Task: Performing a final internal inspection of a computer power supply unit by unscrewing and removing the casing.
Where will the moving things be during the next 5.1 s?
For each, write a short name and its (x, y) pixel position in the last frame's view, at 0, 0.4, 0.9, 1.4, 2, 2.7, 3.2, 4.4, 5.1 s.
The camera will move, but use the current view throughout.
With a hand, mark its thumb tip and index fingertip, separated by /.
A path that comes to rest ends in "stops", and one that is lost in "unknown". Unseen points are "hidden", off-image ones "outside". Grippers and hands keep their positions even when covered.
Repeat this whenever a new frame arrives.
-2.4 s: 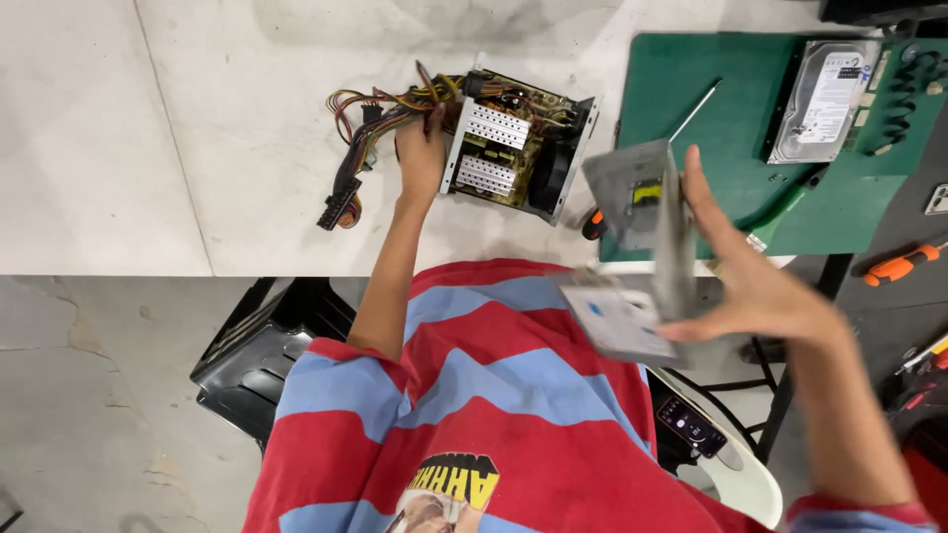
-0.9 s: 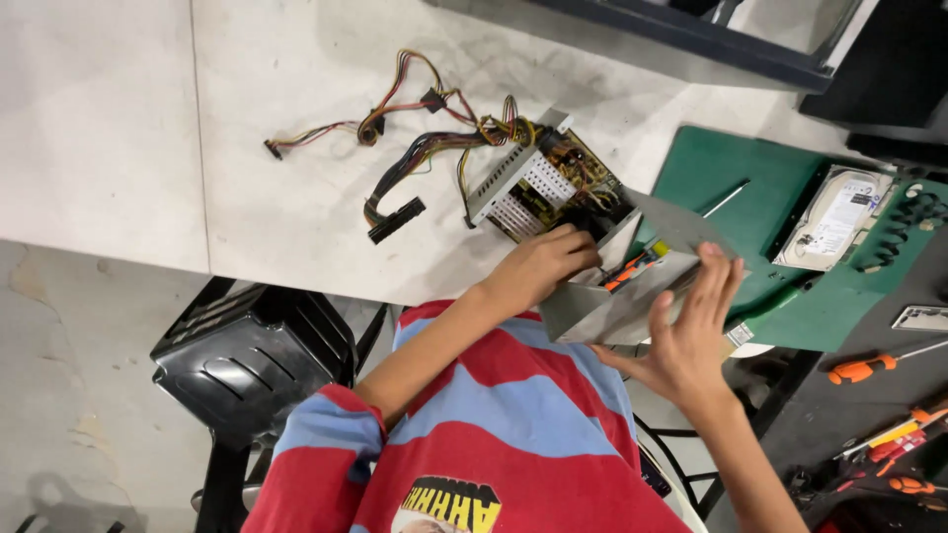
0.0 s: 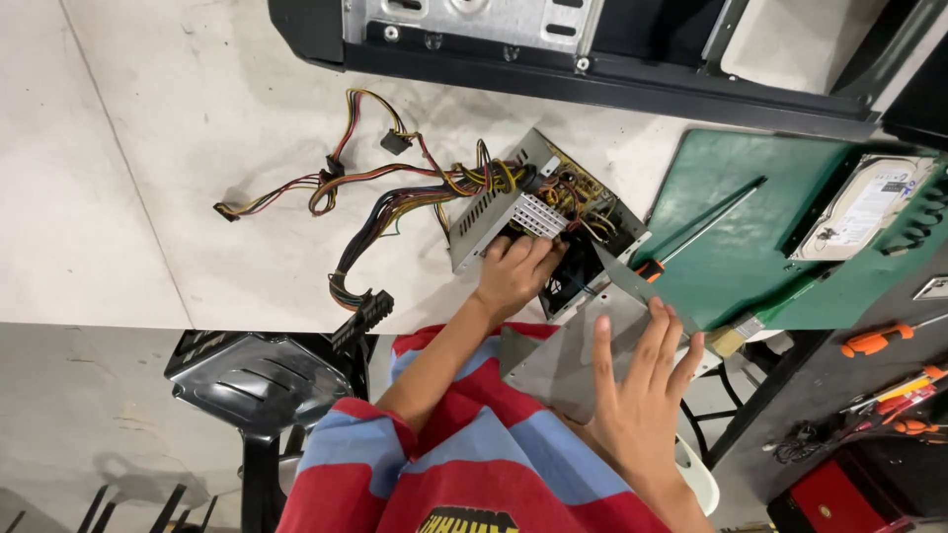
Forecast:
power supply unit body with cables: (545, 222) (545, 221) (535, 215) (534, 213) (532, 213) (531, 214) (531, 215) (537, 215) (510, 258)
gray metal power supply cover: (604, 341) (603, 341) (587, 332) stops
left hand: (564, 251)/(553, 260) (563, 245)/(543, 261) (562, 243)/(543, 252) (562, 243)/(539, 259) (561, 241)/(538, 256) (558, 242)/(535, 258) (556, 241)/(536, 256) (526, 251)/(543, 242) (533, 362)/(489, 292)
right hand: (587, 373)/(603, 321) (526, 389)/(590, 304) (515, 388)/(570, 294) (507, 391)/(572, 295) (505, 388)/(571, 293) (507, 387)/(572, 293) (509, 388)/(573, 296) (592, 356)/(566, 297) (526, 408)/(598, 279)

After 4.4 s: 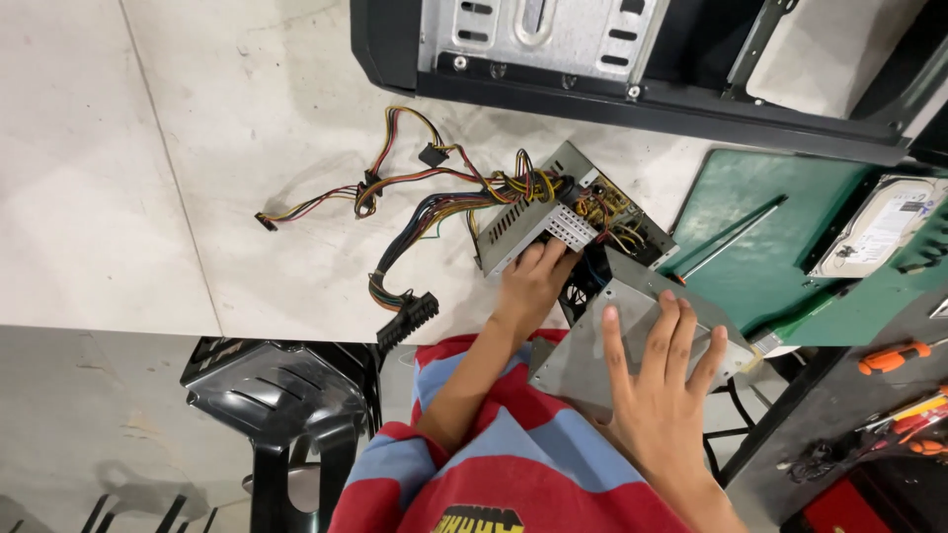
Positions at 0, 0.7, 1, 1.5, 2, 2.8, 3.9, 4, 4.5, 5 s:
power supply unit body with cables: (575, 228) (560, 270) (560, 270) (560, 270) (560, 270) (575, 227) (523, 248) (527, 243) (550, 218) (538, 196)
gray metal power supply cover: (630, 341) (626, 340) (616, 341) (607, 332) (607, 302) (620, 287) (535, 320) (536, 314) (584, 297) (575, 273)
left hand: (557, 263)/(574, 254) (569, 372)/(522, 303) (588, 363)/(511, 299) (594, 370)/(523, 299) (574, 331)/(547, 283) (560, 324)/(466, 246) (487, 336)/(400, 237) (491, 331)/(404, 231) (523, 311)/(449, 225) (512, 295)/(449, 214)
right hand: (633, 367)/(611, 308) (563, 417)/(644, 291) (679, 290)/(677, 241) (686, 286)/(652, 242) (658, 271)/(656, 189) (688, 263)/(628, 123) (610, 302)/(616, 162) (610, 301)/(611, 162) (648, 282)/(605, 126) (646, 245)/(588, 117)

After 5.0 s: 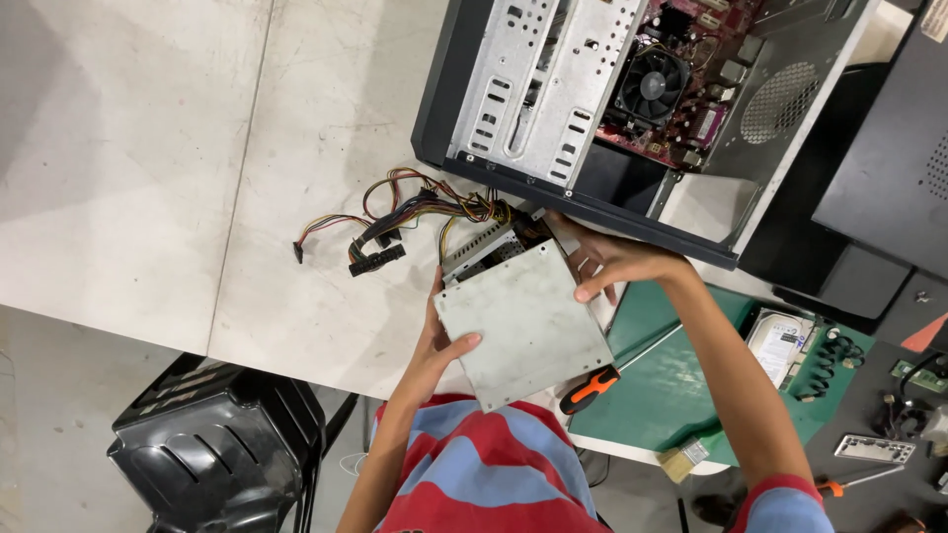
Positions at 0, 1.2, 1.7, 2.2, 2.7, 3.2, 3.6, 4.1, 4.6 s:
power supply unit body with cables: (501, 249) (495, 271) (497, 279) (500, 291) (508, 322) (514, 333) (499, 321) (489, 324) (474, 330)
gray metal power supply cover: (523, 324) (514, 301) (512, 297) (512, 301) (516, 313) (515, 313) (500, 297) (492, 302) (478, 307)
left hand: (472, 333)/(435, 269) (485, 327)/(434, 266) (479, 326)/(438, 276) (471, 321)/(442, 281) (521, 400)/(464, 285) (505, 382)/(463, 283) (485, 370)/(458, 253) (448, 273)/(417, 240) (425, 272)/(426, 257)
right hand: (572, 302)/(543, 219) (539, 267)/(534, 228) (536, 260)/(546, 246) (524, 240)/(515, 219) (556, 361)/(564, 268) (552, 347)/(575, 284) (538, 343)/(554, 307) (550, 320)/(549, 295) (531, 328)/(535, 300)

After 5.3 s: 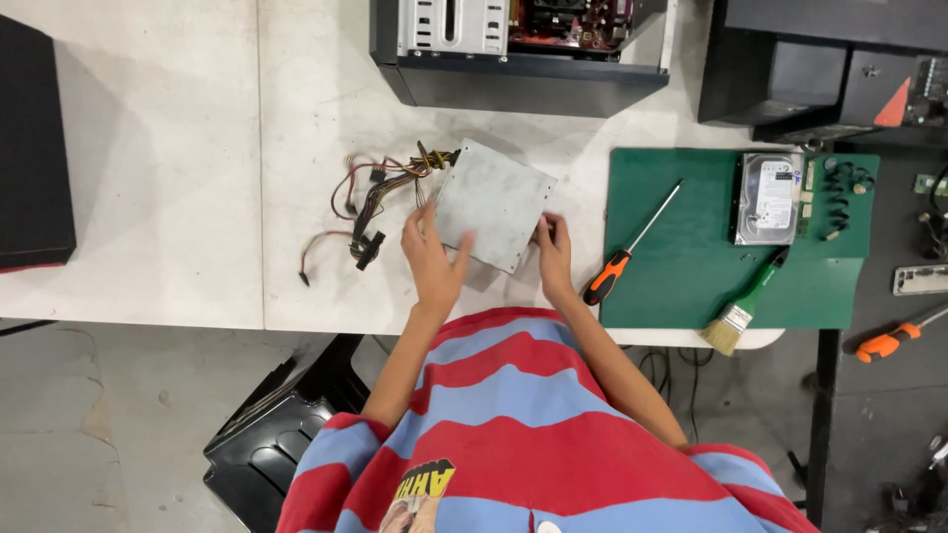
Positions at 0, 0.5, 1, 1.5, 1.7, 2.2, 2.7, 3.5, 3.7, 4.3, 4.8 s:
power supply unit body with cables: (486, 210) (485, 209) (478, 210) (482, 201) (482, 205) (477, 205) (480, 209) (483, 202) (484, 202) (484, 190) (493, 202)
left hand: (476, 232)/(441, 205) (462, 235)/(417, 218) (441, 267)/(421, 221) (438, 249)/(424, 211) (434, 238)/(431, 204) (439, 240)/(437, 220) (441, 240)/(440, 219) (438, 220)/(436, 195) (441, 222)/(443, 198) (463, 196)/(438, 189) (472, 189)/(446, 178)
right hand: (541, 215)/(537, 209) (500, 236)/(548, 188) (467, 259)/(456, 144) (471, 259)/(454, 142) (478, 265)/(450, 147) (492, 266)/(449, 161) (500, 270)/(440, 173) (491, 260)/(474, 145) (489, 263)/(454, 151) (481, 243)/(448, 137) (697, 166)/(672, 146)

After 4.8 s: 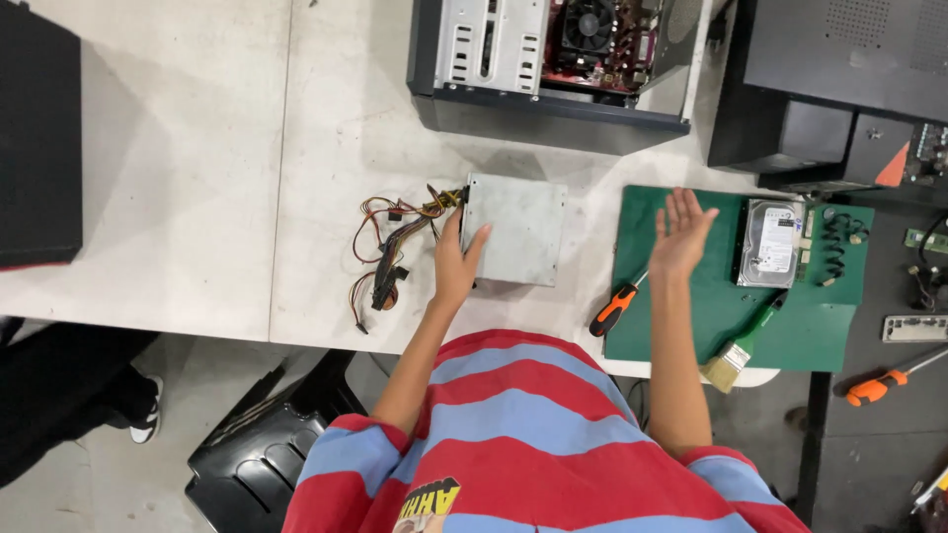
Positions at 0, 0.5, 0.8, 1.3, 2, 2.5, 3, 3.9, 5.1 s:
power supply unit body with cables: (510, 232) (519, 249) (524, 251) (524, 253) (525, 280) (527, 305) (526, 272) (533, 303) (531, 282)
gray metal power supply cover: (514, 230) (522, 246) (527, 248) (529, 251) (530, 277) (529, 304) (528, 272) (535, 303) (536, 281)
left hand: (491, 220)/(463, 205) (502, 237)/(479, 222) (480, 209)/(462, 222) (490, 203)/(486, 193) (477, 284)/(476, 271) (465, 312)/(471, 297) (517, 233)/(496, 232) (486, 304)/(478, 266) (486, 252)/(478, 236)
right hand: (706, 209)/(681, 188) (593, 203)/(587, 190) (562, 237)/(592, 182) (516, 315)/(486, 210) (522, 338)/(476, 290) (551, 282)/(592, 231) (587, 243)/(585, 226) (594, 291)/(574, 263) (531, 311)/(485, 288)

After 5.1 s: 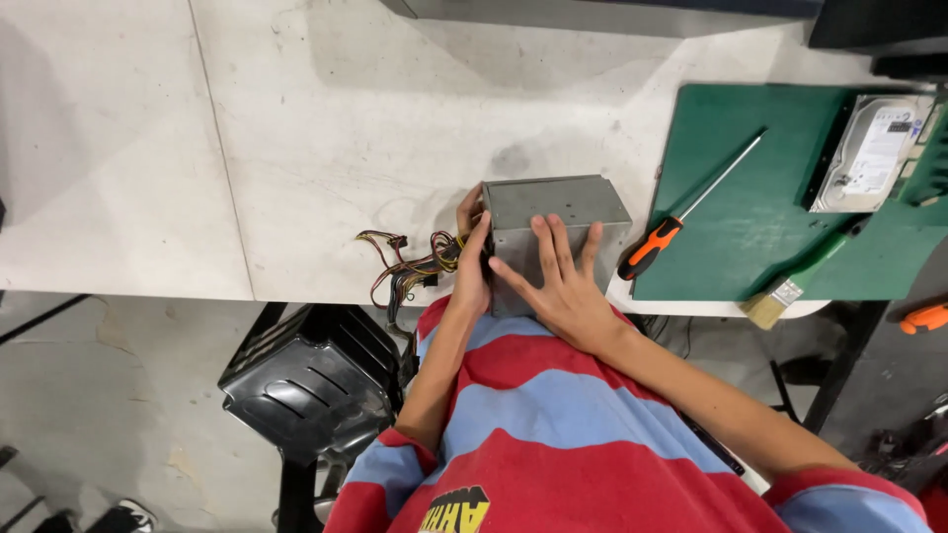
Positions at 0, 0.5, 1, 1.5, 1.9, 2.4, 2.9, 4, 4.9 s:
power supply unit body with cables: (548, 244) (534, 246) (536, 251) (541, 250) (538, 257) (537, 246) (555, 206) (576, 264) (571, 268)
gray metal power supply cover: (554, 243) (541, 244) (540, 249) (550, 247) (543, 256) (540, 245) (558, 204) (584, 246) (584, 249)
left hand: (490, 208)/(480, 179) (469, 222)/(463, 185) (471, 218)/(465, 188) (518, 297)/(485, 265) (499, 287)/(483, 287) (493, 268)/(477, 274) (494, 272)/(485, 237) (511, 235)/(527, 205) (572, 319)/(497, 234)
right hand: (548, 275)/(489, 260) (534, 283)/(486, 276) (533, 256)/(474, 238) (598, 266)/(612, 240) (583, 286)/(597, 265) (577, 302)/(599, 272) (597, 250)/(615, 250) (560, 202)/(586, 190) (513, 201)/(529, 190)

